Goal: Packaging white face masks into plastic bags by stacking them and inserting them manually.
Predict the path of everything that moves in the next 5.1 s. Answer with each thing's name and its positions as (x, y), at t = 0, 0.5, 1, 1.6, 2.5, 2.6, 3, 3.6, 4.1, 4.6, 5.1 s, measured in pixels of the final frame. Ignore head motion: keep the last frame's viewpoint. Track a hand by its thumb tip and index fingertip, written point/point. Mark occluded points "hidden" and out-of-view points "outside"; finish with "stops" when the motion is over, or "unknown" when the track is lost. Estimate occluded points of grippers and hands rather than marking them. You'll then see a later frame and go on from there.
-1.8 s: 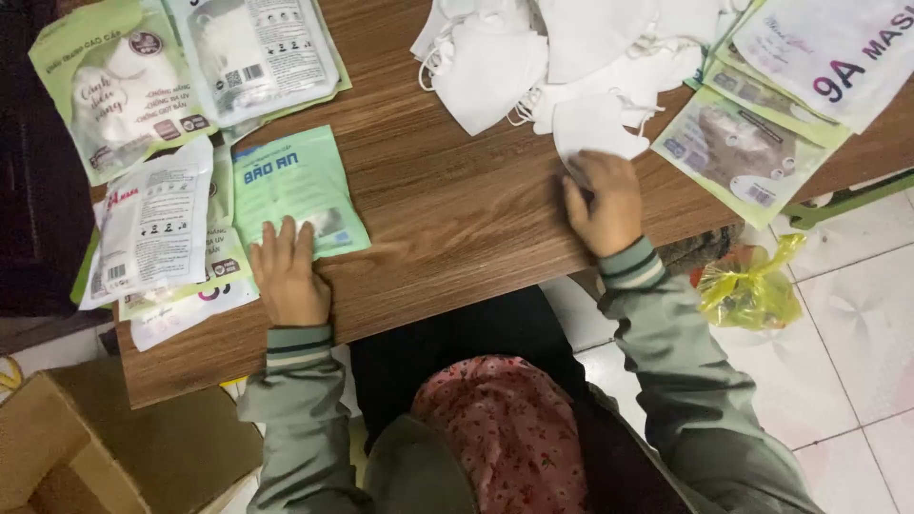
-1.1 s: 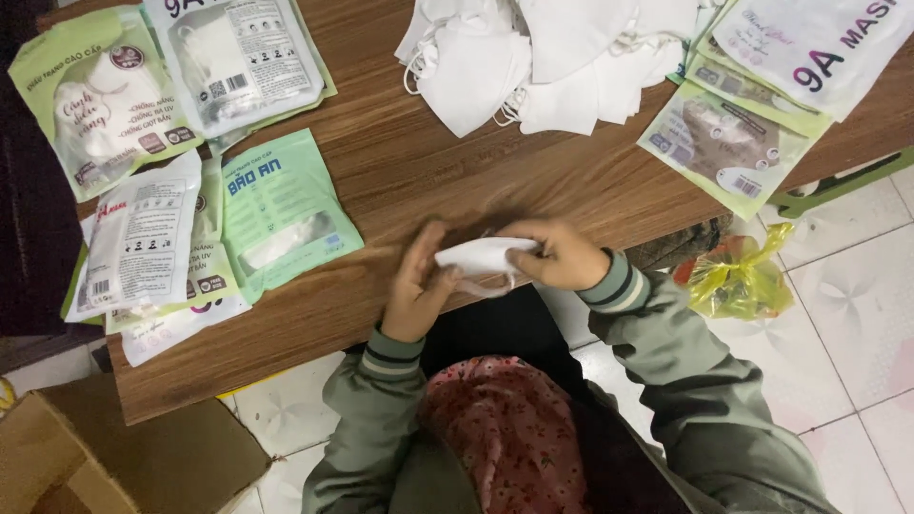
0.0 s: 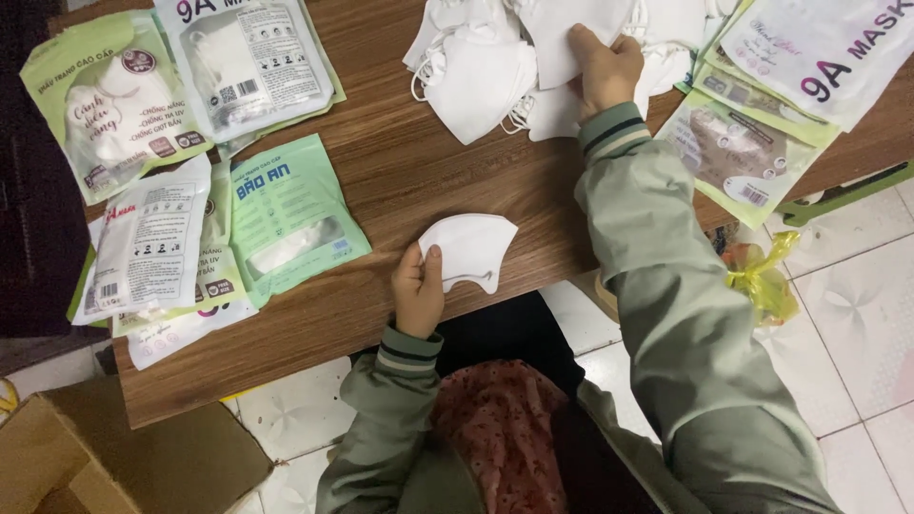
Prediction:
stack of white face masks: (470, 247) (467, 248) (464, 252) (445, 258) (465, 259) (466, 259) (466, 258) (466, 258) (438, 261) (460, 266) (464, 259)
bunch of white face masks: (574, 36) (595, 60) (565, 163) (529, 173) stops
white face mask: hidden hidden hidden hidden hidden hidden hidden (555, 155) (484, 256) (467, 266) hidden
left hand: (435, 250)/(443, 235) (430, 249)/(442, 240) (424, 249)/(433, 232) (417, 248)/(429, 233) (425, 248)/(432, 235) (424, 250)/(432, 234) (426, 250)/(432, 235) (426, 249)/(433, 235) (417, 247)/(426, 233) (428, 251)/(433, 234) (428, 254)/(434, 236)
right hand: (576, 25)/(603, 45) (621, 34)/(627, 16) (579, 135)/(577, 112) (473, 238)/(474, 235) (543, 158)/(559, 124) (555, 169)/(579, 112) (553, 172)/(580, 113) (567, 147)/(583, 139) (491, 225)/(494, 211) (463, 238)/(470, 229) (548, 165)/(582, 113)

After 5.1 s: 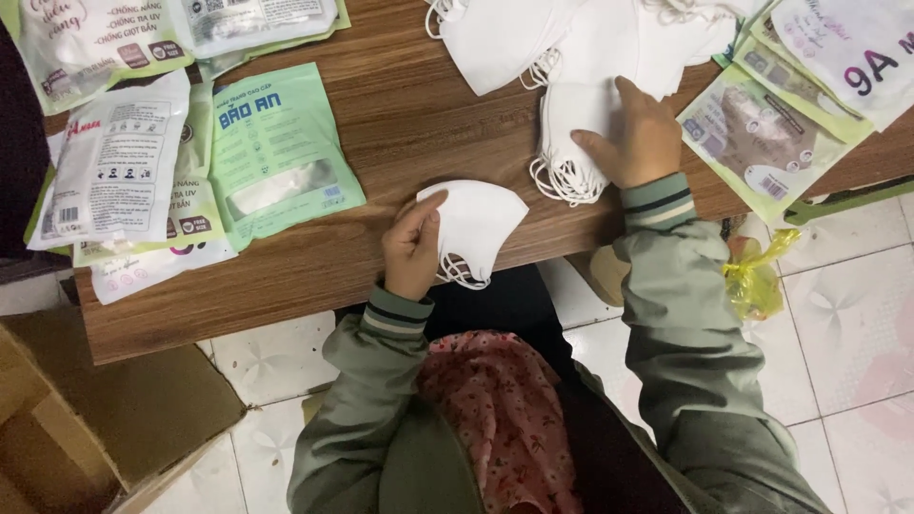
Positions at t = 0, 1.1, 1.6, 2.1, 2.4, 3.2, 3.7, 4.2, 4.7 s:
stack of white face masks: (473, 224) (471, 232) (476, 229) (471, 225) (458, 228) (488, 321) (484, 357) (479, 349) (456, 311)
white face mask: hidden hidden hidden (576, 128) (527, 197) hidden hidden hidden hidden
left hand: (434, 214)/(443, 196) (434, 212)/(444, 203) (436, 204)/(447, 202) (430, 203)/(444, 196) (429, 204)/(442, 198) (453, 300)/(465, 285) (446, 343)/(454, 325) (441, 333)/(453, 312) (422, 288)/(437, 283)
right hand: (573, 132)/(619, 77) (488, 195)/(489, 187) (587, 138)/(620, 92) (613, 117)/(616, 109) (558, 167)/(559, 159) outside outside outside (579, 132)/(576, 104)

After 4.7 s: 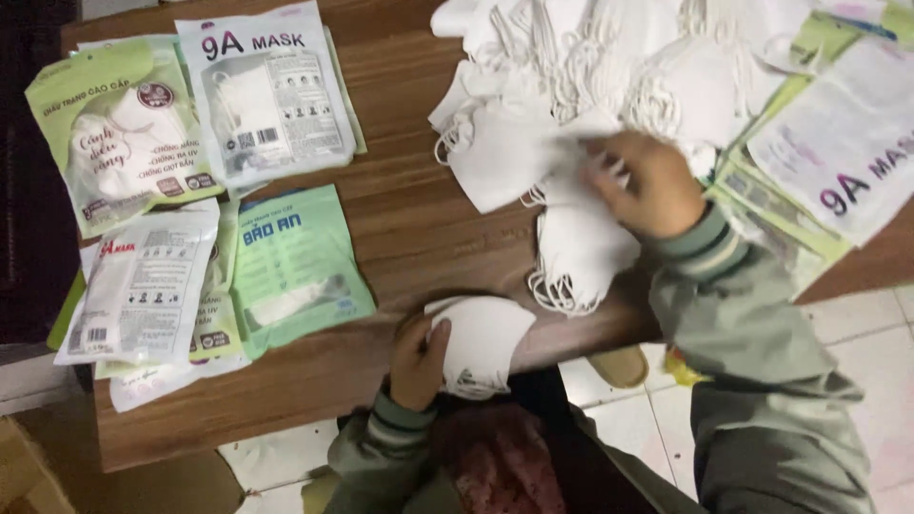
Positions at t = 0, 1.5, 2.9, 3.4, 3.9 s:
stack of white face masks: (481, 340) (480, 287) stops
white face mask: hidden hidden (579, 216) (482, 281) hidden
left hand: (448, 318)/(463, 314) (441, 266)/(451, 255) (435, 263)/(440, 256) (427, 262)/(443, 257) (441, 264)/(445, 257)
right hand: (590, 173)/(586, 148) (496, 254)/(496, 248) (639, 184)/(640, 180) (507, 245)/(504, 240) (580, 204)/(597, 184)

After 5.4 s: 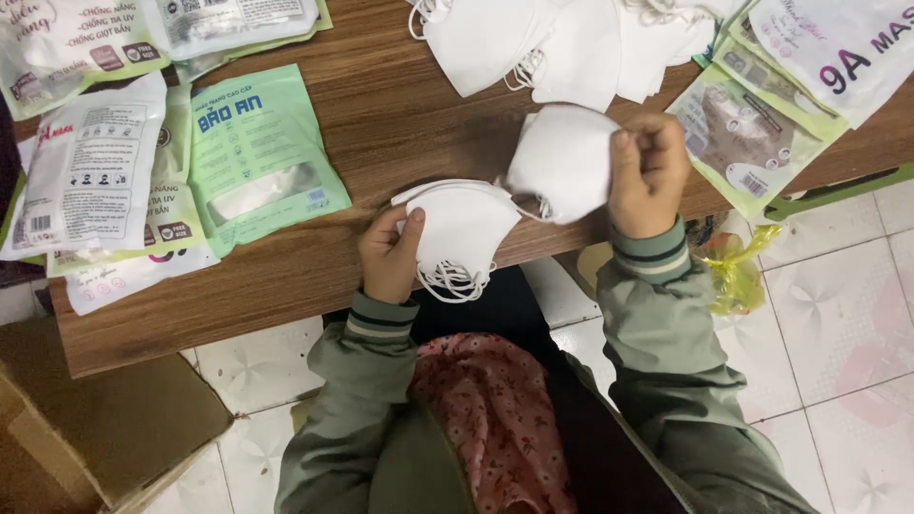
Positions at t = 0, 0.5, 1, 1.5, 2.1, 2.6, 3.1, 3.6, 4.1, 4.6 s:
white face mask: (563, 161) (458, 233) hidden hidden hidden hidden hidden hidden hidden hidden
white face mask: hidden hidden hidden hidden (554, 158) (490, 221) hidden hidden hidden hidden
white face mask: hidden hidden hidden hidden hidden hidden hidden hidden (550, 182) (469, 236)
left hand: (414, 211)/(419, 203) (406, 210)/(421, 205) (421, 219)/(417, 204) (427, 223)/(427, 207) (435, 226)/(435, 214) (415, 214)/(433, 208) (423, 216)/(430, 213) (422, 220)/(426, 219) (416, 218)/(426, 217) (419, 218)/(432, 221)
right hand: (628, 124)/(625, 121) (489, 195)/(486, 195) (568, 163)/(597, 128) (556, 169)/(597, 122) (590, 140)/(596, 139) (520, 193)/(520, 186) (521, 178)/(528, 172) (562, 173)/(590, 132) (597, 149)/(601, 145) (491, 203)/(491, 196)

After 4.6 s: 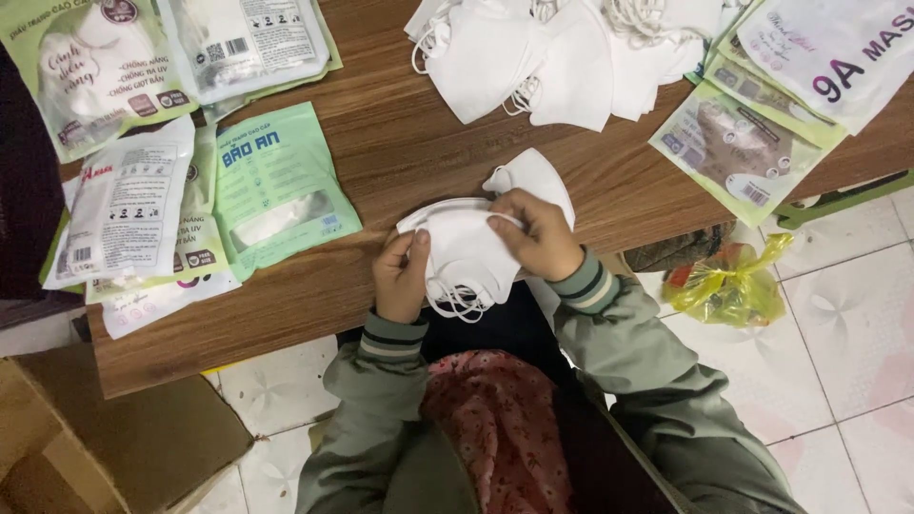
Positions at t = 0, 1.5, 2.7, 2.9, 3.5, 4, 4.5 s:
stack of white face masks: (460, 253) (454, 260) (456, 280) (454, 255) (454, 255) (458, 283) (447, 248)
left hand: (422, 235)/(435, 238) (418, 235)/(433, 239) (417, 238)/(415, 217) (385, 248)/(413, 276) (388, 252)/(425, 230) (388, 265)/(417, 219) (414, 241)/(415, 218)
right hand: (491, 219)/(491, 212) (474, 231)/(474, 221) (484, 277)/(465, 248) (478, 260)/(476, 220) (461, 260)/(472, 227) (485, 289)/(474, 259) (498, 218)/(496, 174)

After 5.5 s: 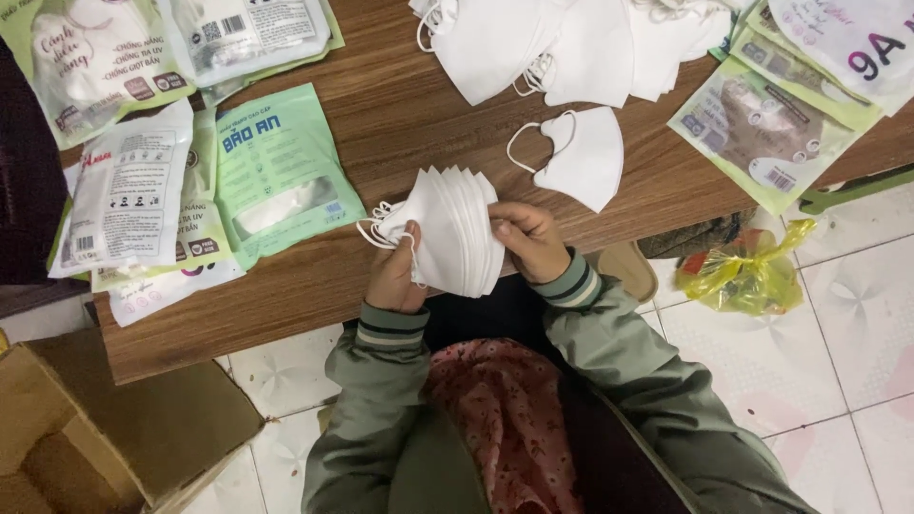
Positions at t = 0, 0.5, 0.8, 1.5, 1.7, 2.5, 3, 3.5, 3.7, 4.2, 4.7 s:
stack of white face masks: (450, 231) (450, 231) (450, 232) (451, 233) (452, 232) (453, 232) (454, 232) (464, 243) stops
left hand: (407, 230)/(420, 214) (405, 232)/(415, 213) (406, 228)/(418, 209) (405, 231)/(418, 212) (405, 236)/(417, 217) (407, 229)/(416, 210) (409, 230)/(416, 209) (430, 236)/(428, 212) (437, 238)/(436, 209) (433, 239)/(432, 211) (426, 237)/(425, 209)
right hand: (496, 222)/(482, 206) (492, 226)/(481, 208) (484, 229)/(484, 177) (481, 225)/(485, 175) (491, 221)/(479, 208) (498, 221)/(481, 205) (491, 224)/(486, 195) (513, 208)/(491, 205) (513, 210)/(499, 221) (513, 206)/(503, 222) (504, 213)/(489, 200)

